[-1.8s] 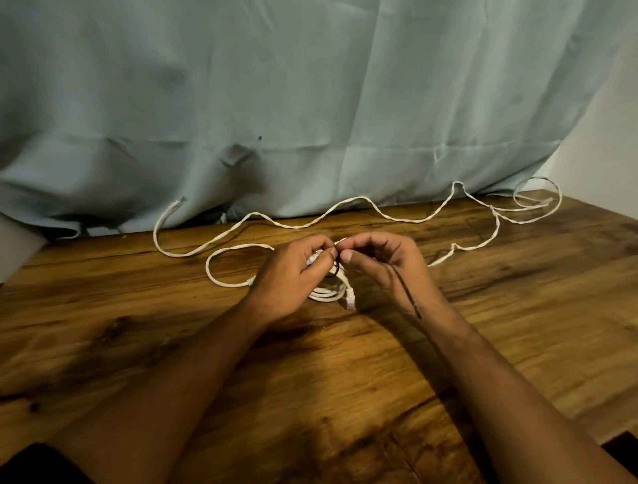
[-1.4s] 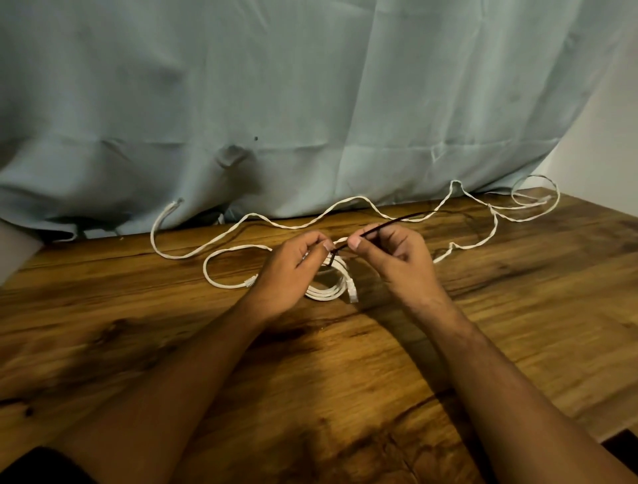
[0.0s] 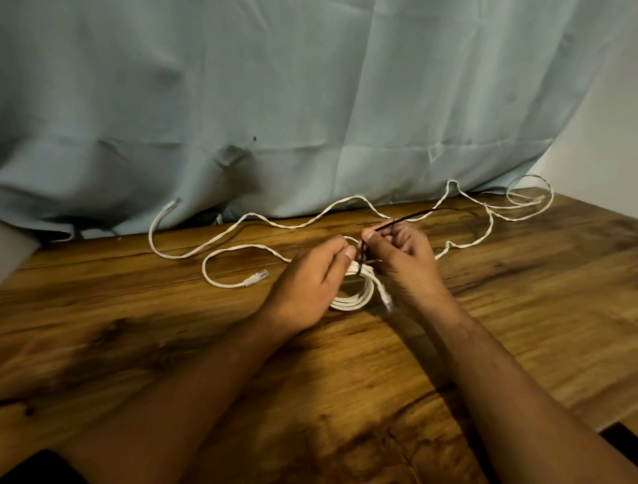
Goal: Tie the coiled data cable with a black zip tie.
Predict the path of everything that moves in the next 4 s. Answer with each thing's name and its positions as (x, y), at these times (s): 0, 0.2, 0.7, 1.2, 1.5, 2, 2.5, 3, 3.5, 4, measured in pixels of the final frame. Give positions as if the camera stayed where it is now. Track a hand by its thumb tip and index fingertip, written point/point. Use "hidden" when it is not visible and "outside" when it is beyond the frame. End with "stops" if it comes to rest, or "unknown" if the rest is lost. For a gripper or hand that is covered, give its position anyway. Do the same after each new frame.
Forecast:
coiled white data cable: (353, 286) (354, 289) (350, 289) (330, 279) (337, 280) (339, 281) (342, 286) (336, 282) (335, 284) (344, 287)
black zip tie: (366, 240) (368, 240) (361, 235) (332, 262) (337, 264) (351, 233) (347, 248) (336, 263) (340, 253) (349, 260)
left hand: (351, 249)/(344, 270) (354, 254)/(349, 269) (348, 250)/(360, 253) (319, 235)/(332, 251) (323, 235)/(336, 249) (329, 234)/(334, 253) (333, 241)/(334, 258) (321, 240)/(332, 252) (320, 237)/(332, 255) (332, 244)/(340, 257)
right hand: (363, 233)/(363, 235) (361, 239)/(360, 244) (353, 253)/(362, 247) (337, 282)/(329, 267) (333, 274)/(329, 272) (342, 243)/(346, 252) (343, 250)/(349, 242) (332, 280)/(330, 276) (337, 258)/(340, 244) (347, 248)/(352, 256)

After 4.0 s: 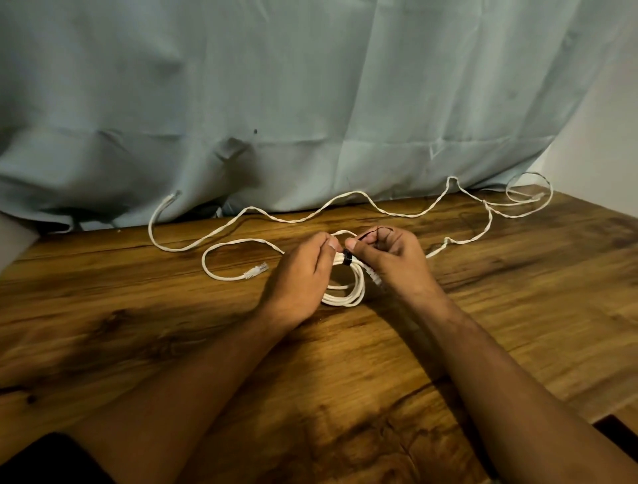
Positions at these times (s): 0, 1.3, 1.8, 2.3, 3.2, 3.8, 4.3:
coiled white data cable: (343, 281) (338, 279) (332, 266) (325, 262) (331, 267) (319, 274) (322, 272)
black zip tie: (349, 254) (338, 256) (337, 242) (341, 258) (343, 278) (346, 273) (344, 271)
left hand: (332, 238)/(340, 252) (323, 232)/(336, 247) (325, 230)/(335, 239) (340, 260)/(342, 248) (340, 276)/(340, 283) (338, 275)/(347, 268) (335, 274)/(345, 265)
right hand: (347, 242)/(352, 250) (332, 270)/(334, 270) (343, 244)/(346, 242) (346, 260)/(351, 260) (347, 276)/(348, 278) stops

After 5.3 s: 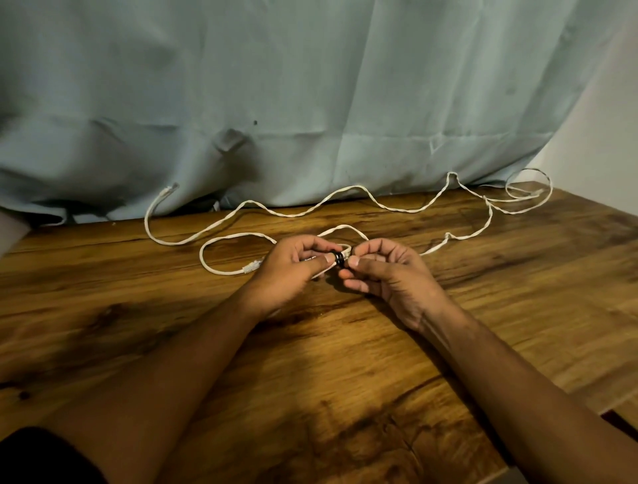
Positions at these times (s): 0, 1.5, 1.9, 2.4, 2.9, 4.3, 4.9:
right hand: (351, 263)/(352, 254) (356, 256)/(354, 253) (358, 267)/(356, 267) (356, 267)/(352, 268) (358, 267)/(349, 261) (352, 262)/(350, 252) (343, 260)/(337, 244)

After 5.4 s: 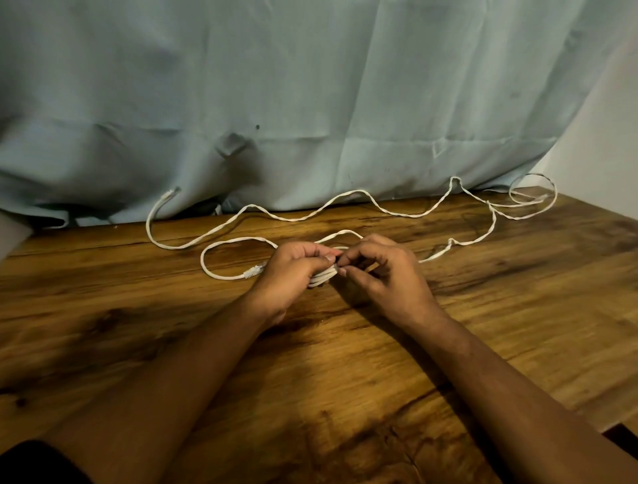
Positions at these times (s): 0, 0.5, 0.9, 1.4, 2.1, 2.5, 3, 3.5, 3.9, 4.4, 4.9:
coiled white data cable: (325, 272) (337, 275) (344, 278) (408, 322) (344, 280) (341, 277) (344, 280) (405, 302) (484, 320) outside outside
black zip tie: (338, 261) (353, 267) (361, 266) (417, 331) (359, 276) (354, 258) (366, 273) (408, 275) (482, 286) outside outside
left hand: (331, 257)/(342, 253) (342, 261)/(354, 263) (352, 264)/(360, 262) (400, 327)/(406, 322) (348, 272)/(357, 270) (349, 264)/(355, 268) (347, 290)/(357, 266) (389, 288)/(395, 268) (457, 303)/(459, 278) outside outside
right hand: (342, 270)/(338, 263) (357, 251)/(357, 250) (361, 251)/(362, 250) (382, 233)/(381, 230) (362, 268)/(355, 256) (356, 261)/(357, 262) (364, 269)/(366, 272) (420, 288)/(425, 283) (497, 304)/(516, 301) outside outside

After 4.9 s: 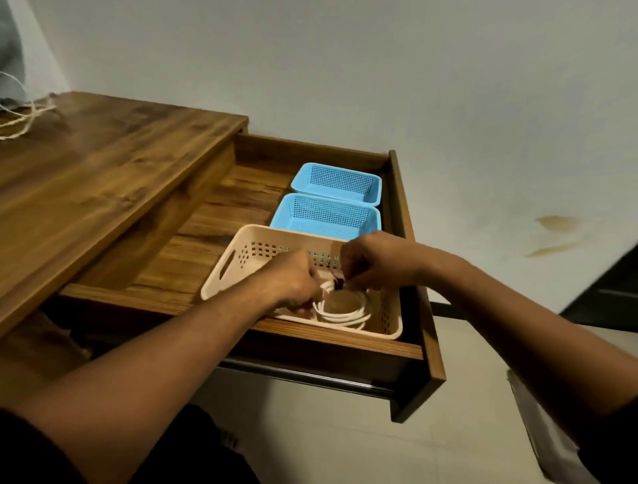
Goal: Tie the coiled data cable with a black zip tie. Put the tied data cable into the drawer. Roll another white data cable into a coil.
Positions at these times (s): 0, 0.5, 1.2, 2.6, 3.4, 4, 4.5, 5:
coiled white data cable: (342, 304) (358, 315) hidden hidden hidden hidden hidden hidden
black zip tie: (338, 284) (344, 305) hidden hidden hidden hidden hidden hidden
long white data cable: (18, 133) (18, 133) (18, 133) outside outside outside hidden hidden
left hand: (323, 296)/(322, 295) (321, 279)/(324, 288) outside unknown
right hand: (351, 283)/(350, 277) (349, 282)/(340, 280) outside outside outside unknown

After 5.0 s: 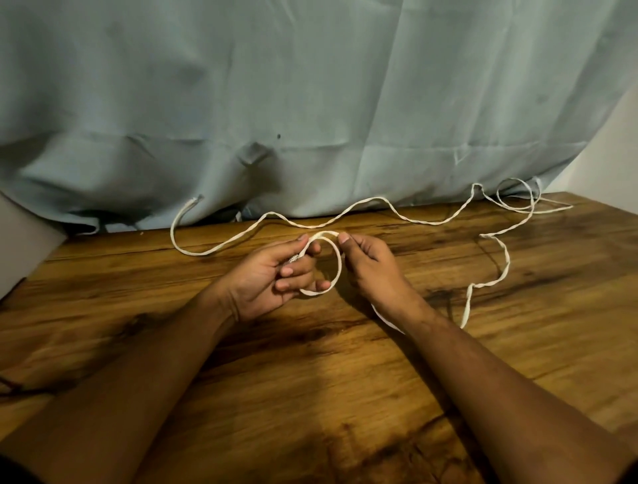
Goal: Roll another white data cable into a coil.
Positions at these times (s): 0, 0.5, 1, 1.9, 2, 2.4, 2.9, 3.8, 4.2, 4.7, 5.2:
long white data cable: (325, 259) (293, 250) (278, 275) (319, 267) (314, 265) (278, 251) (278, 266) (315, 256) (265, 251) (288, 269) (314, 275)
left hand: (311, 240)/(320, 254) (252, 202)/(261, 213) (288, 234)/(295, 250) (310, 233)/(311, 254) (304, 228)/(305, 248) (255, 204)/(265, 222) (292, 235)/(298, 250) (307, 222)/(310, 237) (260, 211)/(275, 218) (305, 244)/(311, 261) (320, 243)/(329, 264)
right hand: (340, 235)/(330, 260) (312, 286)/(310, 275) (289, 281)/(287, 271) (336, 238)/(334, 262) (334, 241)/(329, 257) (295, 291)/(306, 288) (292, 280)/(288, 265) (341, 260)/(328, 227) (287, 300)/(295, 293) (299, 278)/(297, 266) (331, 245)/(317, 229)

